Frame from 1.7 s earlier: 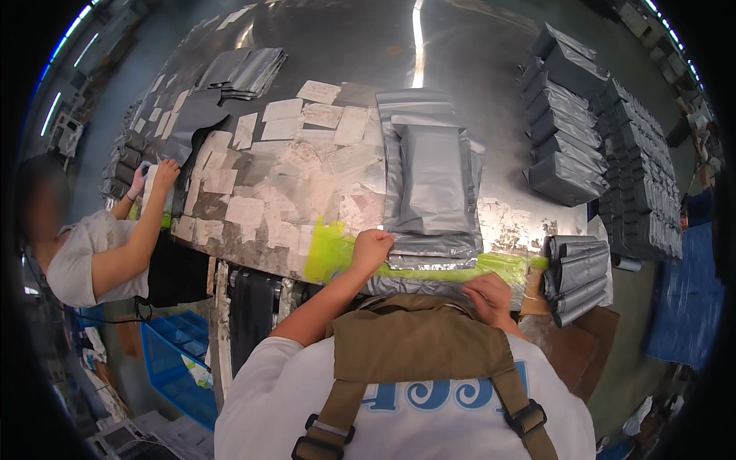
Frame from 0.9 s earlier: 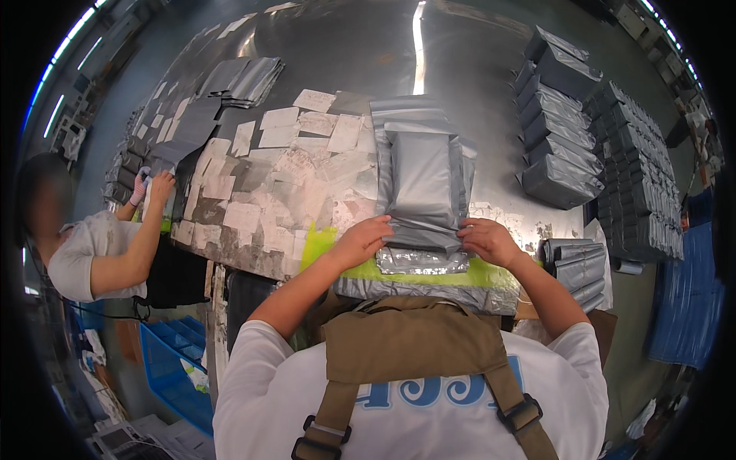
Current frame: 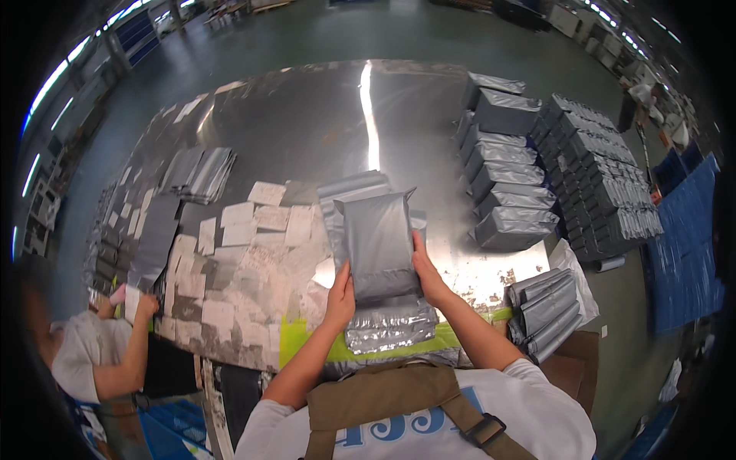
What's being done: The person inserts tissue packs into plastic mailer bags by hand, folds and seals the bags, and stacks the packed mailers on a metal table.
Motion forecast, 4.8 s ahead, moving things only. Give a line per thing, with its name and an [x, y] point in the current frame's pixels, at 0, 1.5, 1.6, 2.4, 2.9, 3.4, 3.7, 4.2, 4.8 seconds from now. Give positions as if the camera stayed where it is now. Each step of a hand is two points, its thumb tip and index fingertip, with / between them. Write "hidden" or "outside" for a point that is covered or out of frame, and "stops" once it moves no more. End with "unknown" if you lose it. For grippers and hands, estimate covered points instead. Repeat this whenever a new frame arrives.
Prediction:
gray plastic mailer bag: [379, 245] [490, 122] [493, 124] [502, 120] stops
white tissue pack: hidden hidden hidden hidden outside [239, 447] [232, 371] [356, 321] [368, 328]
left hand: [354, 281]/[349, 260] [382, 310]/[379, 291] [383, 311]/[378, 291] [389, 303]/[398, 276] [243, 370]/[233, 354] [270, 458]/[228, 429] [274, 382]/[215, 354] [323, 315]/[327, 296] [355, 354]/[328, 303]
right hand: [421, 248]/[423, 230] [508, 128]/[495, 103] [510, 129]/[497, 106] [405, 324]/[398, 305] [421, 330]/[400, 311] [397, 333]/[386, 325] [324, 375]/[306, 333] [389, 307]/[379, 292] [424, 314]/[409, 281]

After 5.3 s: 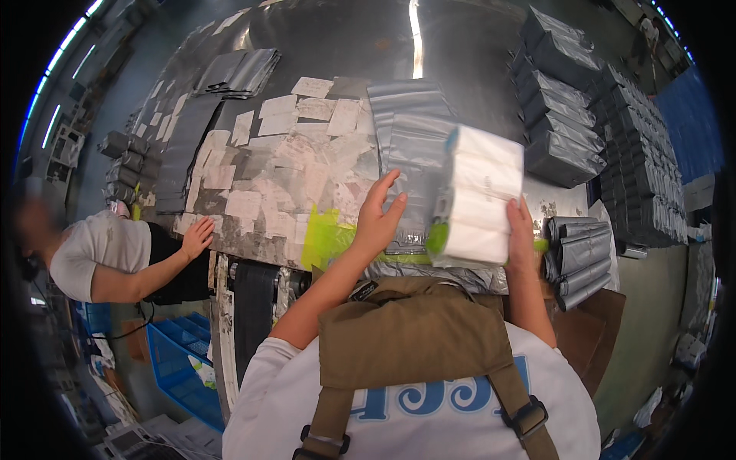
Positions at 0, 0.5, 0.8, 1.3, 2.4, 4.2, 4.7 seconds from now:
white tissue pack: [480, 197] [479, 235] [446, 244] [432, 251] hidden hidden hidden
gray plastic mailer bag: [416, 172] [432, 168] [430, 163] [429, 162] [432, 218] [429, 183] [430, 183]
left hand: [402, 200]/[401, 175] [413, 206]/[419, 189] [404, 207]/[404, 206] [405, 202]/[409, 197] [389, 277]/[386, 275] [375, 235]/[373, 226] [387, 238]/[396, 225]
right hand: [509, 200]/[505, 185] [498, 243]/[511, 224] [465, 252]/[474, 231] [467, 208]/[468, 204] [462, 283]/[462, 281] [533, 327]/[538, 325] [469, 249]/[468, 246]

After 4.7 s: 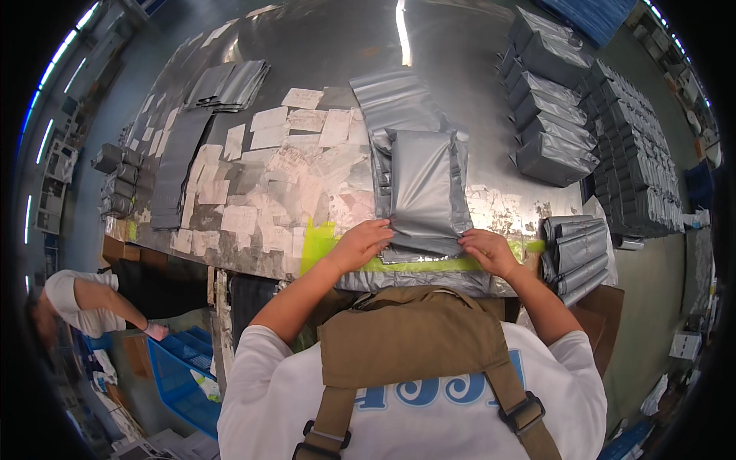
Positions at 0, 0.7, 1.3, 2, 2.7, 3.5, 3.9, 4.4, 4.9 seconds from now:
gray plastic mailer bag: [423, 191] [425, 179] [532, 110] [552, 75] [562, 74] stops
gray plastic mailer bag: hidden hidden hidden hidden [409, 128] [415, 146] [422, 175] [418, 176] [414, 177]
stack of empty gray mailer bags: [394, 103] [394, 103] [394, 103] [394, 103] [408, 154] [402, 170] [404, 200] [404, 194] [404, 194]
left hand: [383, 248]/[392, 234] [396, 204]/[396, 186] [432, 170]/[429, 140] [419, 181]/[420, 159] [422, 171]/[417, 148] [415, 241]/[416, 223] [398, 245]/[396, 239] [353, 289]/[353, 284] [353, 300]/[353, 295]
right hand: [465, 254]/[464, 250] [449, 191]/[454, 179] [559, 147]/[565, 102] [572, 88]/[567, 45] [442, 177]/[431, 156] [454, 189]/[449, 184] [455, 227]/[446, 216] [400, 213]/[384, 195] [414, 223]/[399, 201]

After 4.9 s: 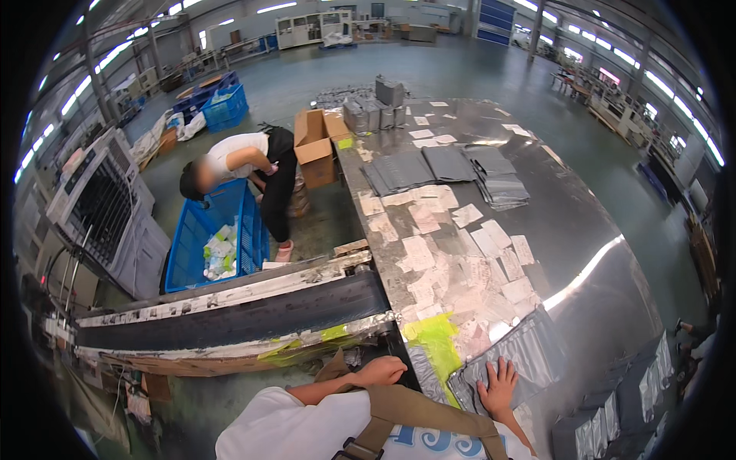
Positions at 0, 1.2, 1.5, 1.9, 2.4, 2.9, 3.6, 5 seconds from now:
white tissue pack: hidden [103, 344] [103, 344] [103, 344] [103, 344] [103, 344] [103, 344] [415, 288]
left hand: [401, 372]/[404, 370] [416, 370]/[418, 368] [415, 371]/[417, 368] [414, 371]/[417, 369] [416, 370]/[417, 369] [415, 366]/[417, 364] [221, 301]/[216, 291] [423, 335]/[428, 283]

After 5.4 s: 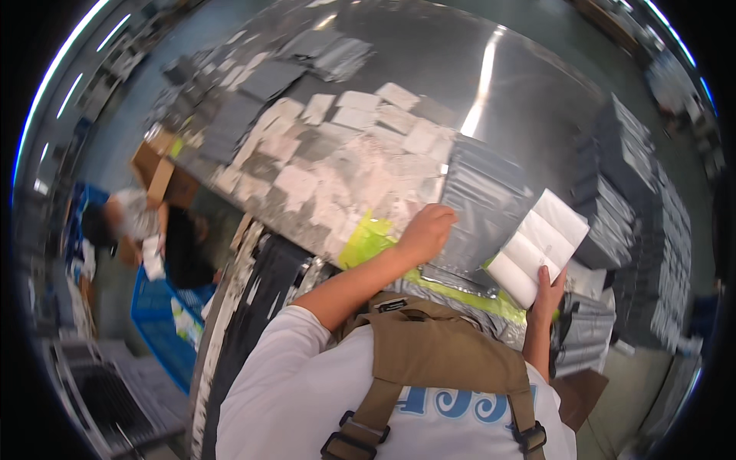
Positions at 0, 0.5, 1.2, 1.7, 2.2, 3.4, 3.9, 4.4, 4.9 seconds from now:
white tissue pack: [538, 247] [504, 284] [475, 284] [475, 284] [475, 284] hidden hidden hidden hidden
gray plastic mailer bag: [481, 219] [482, 218] [491, 207] [488, 221] [487, 211] [493, 211] [487, 204] [480, 211] [486, 226]
left hand: [447, 230]/[457, 217] [451, 251]/[455, 248] [457, 236]/[459, 231] [445, 252]/[451, 248] [440, 240]/[444, 232] [461, 255]/[460, 253] [461, 248]/[456, 251] [448, 250]/[442, 258] [438, 263]/[435, 266]
right hand: [545, 269]/[558, 257] [490, 310]/[511, 292] [507, 264]/[510, 259] [504, 278]/[508, 276] [498, 266]/[500, 262] [477, 270]/[488, 265] [460, 269]/[461, 257] [451, 278]/[454, 275] [523, 389]/[527, 389]

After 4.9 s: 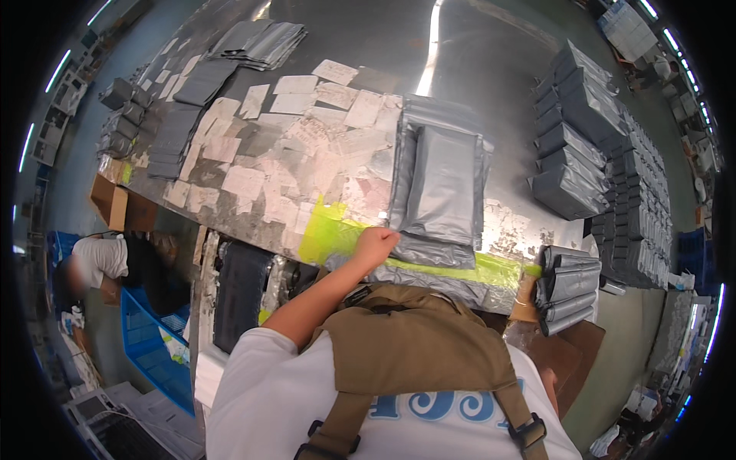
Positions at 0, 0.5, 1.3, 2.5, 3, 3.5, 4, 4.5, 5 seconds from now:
gray plastic mailer bag: [443, 190] [443, 185] [440, 174] [580, 149] hidden hidden hidden hidden hidden
white tissue pack: [212, 377] [212, 377] [212, 377] [212, 377] [224, 225] hidden hidden hidden hidden
left hand: [399, 237]/[396, 241] [391, 240]/[409, 234] [412, 188]/[402, 189] [314, 184]/[279, 155] [283, 205]/[245, 175] [394, 233]/[383, 204] [250, 243]/[224, 227] [159, 345]/[152, 350] [191, 305]/[182, 303]
right hand: [518, 347]/[522, 346] [477, 261]/[472, 256] [473, 197]/[478, 191] [590, 139]/[602, 116] [428, 214]/[420, 197] unknown

